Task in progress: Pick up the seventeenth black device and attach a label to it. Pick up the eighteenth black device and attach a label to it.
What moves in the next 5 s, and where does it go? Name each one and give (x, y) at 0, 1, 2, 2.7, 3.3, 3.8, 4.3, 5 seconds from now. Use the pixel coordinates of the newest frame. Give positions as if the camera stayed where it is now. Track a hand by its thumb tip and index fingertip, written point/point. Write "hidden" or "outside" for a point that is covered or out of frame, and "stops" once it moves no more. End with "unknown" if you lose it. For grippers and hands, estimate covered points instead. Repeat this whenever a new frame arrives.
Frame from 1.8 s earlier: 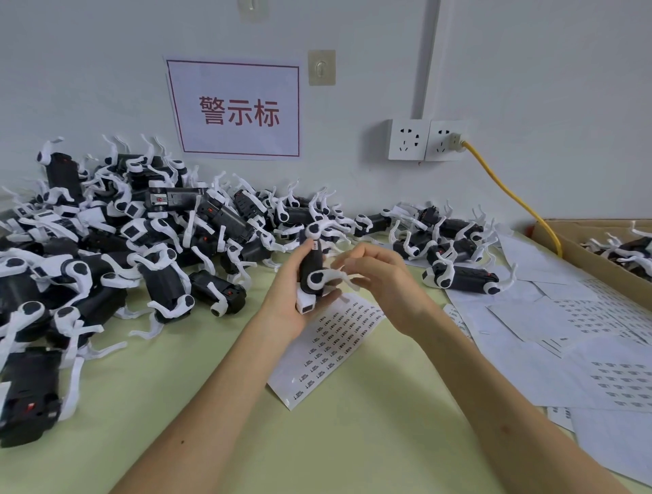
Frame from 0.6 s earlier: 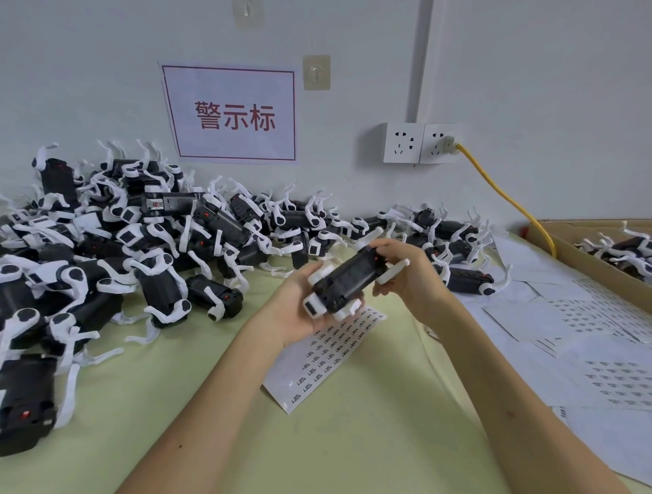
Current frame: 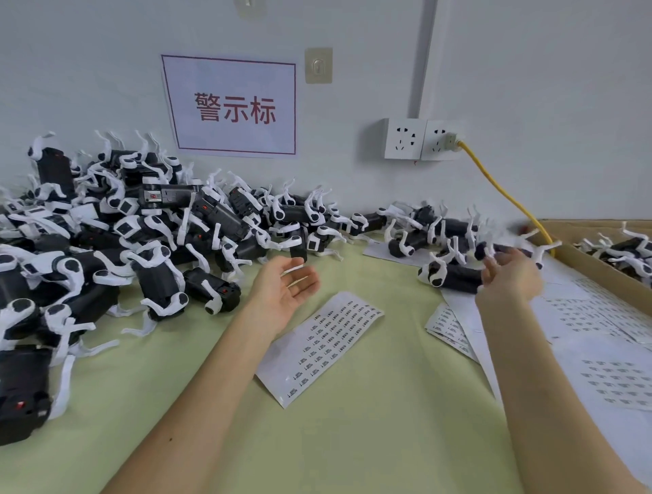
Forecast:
black device with white legs: (506, 255) (524, 260) (620, 199) hidden hidden hidden hidden hidden
black device with white legs: (212, 289) (212, 289) (212, 289) (212, 289) (209, 290) (337, 226) (327, 256) (316, 258)
left hand: (295, 262)/(303, 263) (296, 267)/(304, 269) (299, 268)/(310, 272) (306, 270)/(316, 275) unknown
right hand: (501, 268)/(504, 252) (532, 278)/(537, 265) (587, 228)/(623, 194) (361, 254)/(355, 249) (224, 269)/(230, 288) (369, 231)/(358, 234) (360, 253)/(344, 246) (320, 269)/(315, 239)

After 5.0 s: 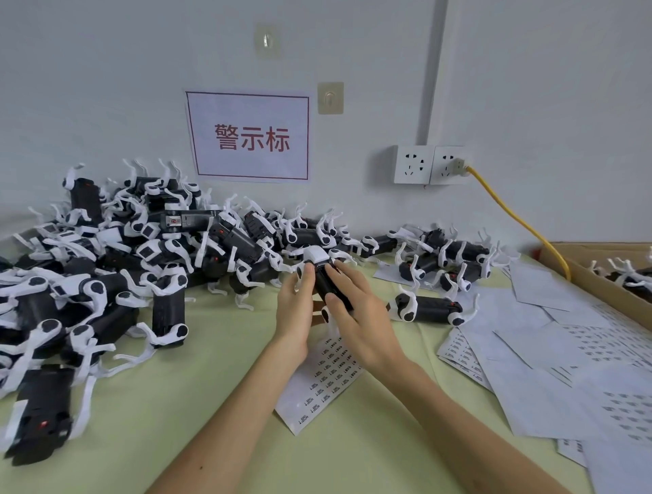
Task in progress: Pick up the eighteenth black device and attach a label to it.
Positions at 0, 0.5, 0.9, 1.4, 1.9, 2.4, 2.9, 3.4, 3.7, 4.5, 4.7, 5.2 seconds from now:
black device with white legs: (328, 282) (319, 285) (317, 283) (349, 279) (352, 269) (305, 262) (297, 273) (305, 280) (310, 284) (317, 290) (323, 296) (321, 294)
white label sheet: (324, 373) (324, 373) (324, 373) (324, 373) (324, 373) (324, 373) (324, 373) (326, 400) (328, 397) (335, 366) (350, 374) (376, 353)
left hand: (307, 263)/(319, 272) (302, 266)/(313, 283) (290, 262)/(287, 276) (302, 269)/(310, 279) (320, 258)/(353, 276) (312, 261)/(323, 261) (304, 259)/(315, 273) (319, 259)/(325, 275) (327, 265)/(328, 281) (341, 280)/(339, 294) (346, 288)/(350, 305) (344, 285)/(356, 288)
right hand: (331, 293)/(327, 263) (326, 296)/(315, 270) (314, 311)/(317, 272) (387, 268)/(371, 263) (394, 255)/(373, 257) (352, 322)/(357, 301) (370, 321)/(354, 312) (348, 345)/(351, 336) (357, 319)/(357, 319) (369, 288)/(366, 289) (368, 287)/(365, 287) (366, 284)/(365, 280)

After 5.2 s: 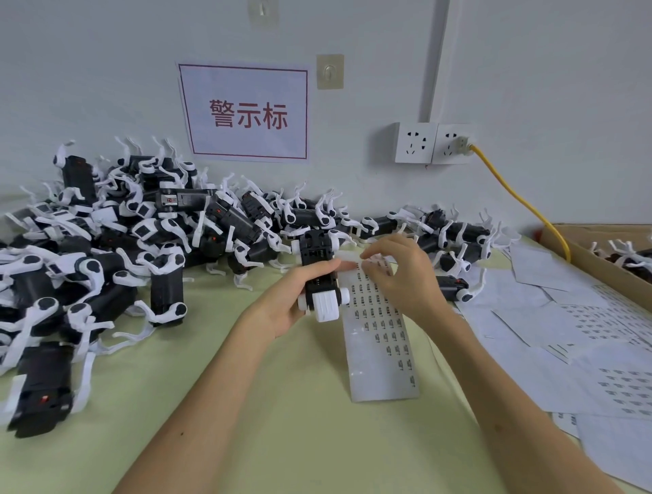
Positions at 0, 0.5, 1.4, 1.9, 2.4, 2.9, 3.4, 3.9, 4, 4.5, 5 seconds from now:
black device with white legs: (320, 273) (318, 270) (309, 267) (306, 260) (309, 261) (307, 263) (309, 264) (301, 259) (304, 263) (309, 265) (314, 272)
white label sheet: (375, 331) (380, 329) (374, 313) (369, 330) stops
left hand: (343, 264)/(355, 267) (336, 256)/(353, 259) (327, 251)/(338, 255) (323, 243)/(333, 255) (327, 242)/(338, 253) (330, 258)/(331, 271) (333, 258)/(332, 266) (295, 220)/(323, 243) (300, 221)/(327, 248) (310, 229)/(335, 251) (315, 229)/(336, 251)
right hand: (366, 264)/(364, 259) (360, 266)/(357, 260) (374, 249)/(374, 249) (374, 253)/(364, 252) (367, 256)/(356, 255) (354, 273)/(344, 268) (354, 276)/(352, 274) (347, 262)/(348, 264) (349, 260)/(351, 261) (343, 259)/(347, 259) (344, 263)/(346, 258)

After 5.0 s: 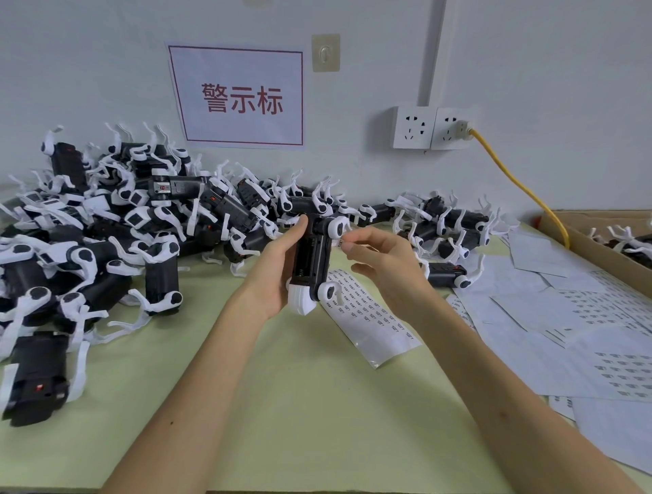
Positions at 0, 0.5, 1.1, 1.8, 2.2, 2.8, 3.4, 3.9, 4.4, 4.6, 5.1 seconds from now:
black device with white legs: (311, 259) (309, 258) (312, 259) (318, 260) (318, 261) (322, 262) (323, 262) (316, 262) (322, 267) stops
left hand: (311, 215)/(333, 237) (303, 213)/(331, 229) (305, 213)/(334, 233) (311, 215)/(338, 234) (312, 216)/(340, 236) (312, 216)/(345, 237) (315, 216)/(342, 229) (302, 216)/(340, 240) (308, 221)/(351, 235) (309, 221)/(350, 234) (317, 225)/(359, 242)
right hand: (341, 249)/(343, 245) (346, 248)/(347, 243) (342, 247)/(346, 247) (340, 248)/(351, 226) (341, 247)/(352, 227) (341, 248)/(352, 232) (341, 249)/(352, 234) (333, 246)/(341, 262) (329, 249)/(336, 253) (330, 250)/(344, 260) (337, 258)/(353, 258)

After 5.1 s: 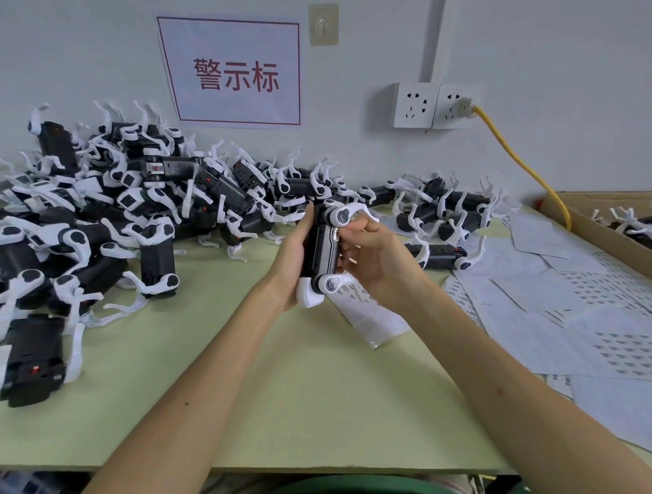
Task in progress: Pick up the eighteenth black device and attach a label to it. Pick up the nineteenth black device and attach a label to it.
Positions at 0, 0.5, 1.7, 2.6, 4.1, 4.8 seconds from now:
black device with white legs: (322, 252) (321, 250) (313, 234) (337, 224) hidden hidden
left hand: (315, 205)/(358, 223) (311, 204)/(352, 218) (295, 200)/(324, 213) (322, 205)/(324, 209) (353, 287)/(351, 268) (352, 286)/(350, 267)
right hand: (335, 239)/(352, 238) (326, 243)/(342, 233) (313, 246)/(315, 229) (337, 227)/(331, 215) (379, 186)/(377, 166) (312, 204)/(318, 204)

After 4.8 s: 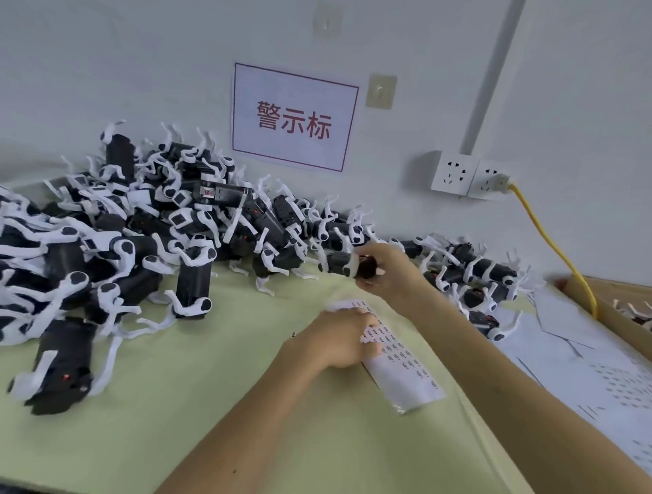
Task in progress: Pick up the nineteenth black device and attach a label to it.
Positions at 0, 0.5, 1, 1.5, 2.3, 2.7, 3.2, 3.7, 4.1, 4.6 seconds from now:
black device with white legs: (346, 264) (398, 274) (374, 279) (382, 289) (359, 275) (351, 272) (339, 267) (351, 279) (372, 288) (376, 295)
white label sheet: (392, 356) (396, 365) (396, 365) (396, 365) (396, 365) (396, 365) (387, 354) (422, 315) (443, 307) (443, 326)
left hand: (377, 341)/(375, 319) (388, 262)/(398, 274) (363, 247)/(389, 268) (377, 255)/(384, 280) (354, 246)/(366, 265) (357, 255)/(357, 263) (336, 244)/(349, 256) (365, 257)/(367, 270) (383, 269)/(404, 272) (390, 274)/(408, 277)
right hand: (353, 253)/(358, 253) (435, 284)/(414, 258) (390, 337)/(360, 290) (370, 311)/(374, 259) (371, 315)/(369, 269) (373, 323)/(366, 280) (367, 353)/(377, 300) (423, 291)/(440, 260) (430, 281)/(430, 271) (405, 294)/(405, 278)

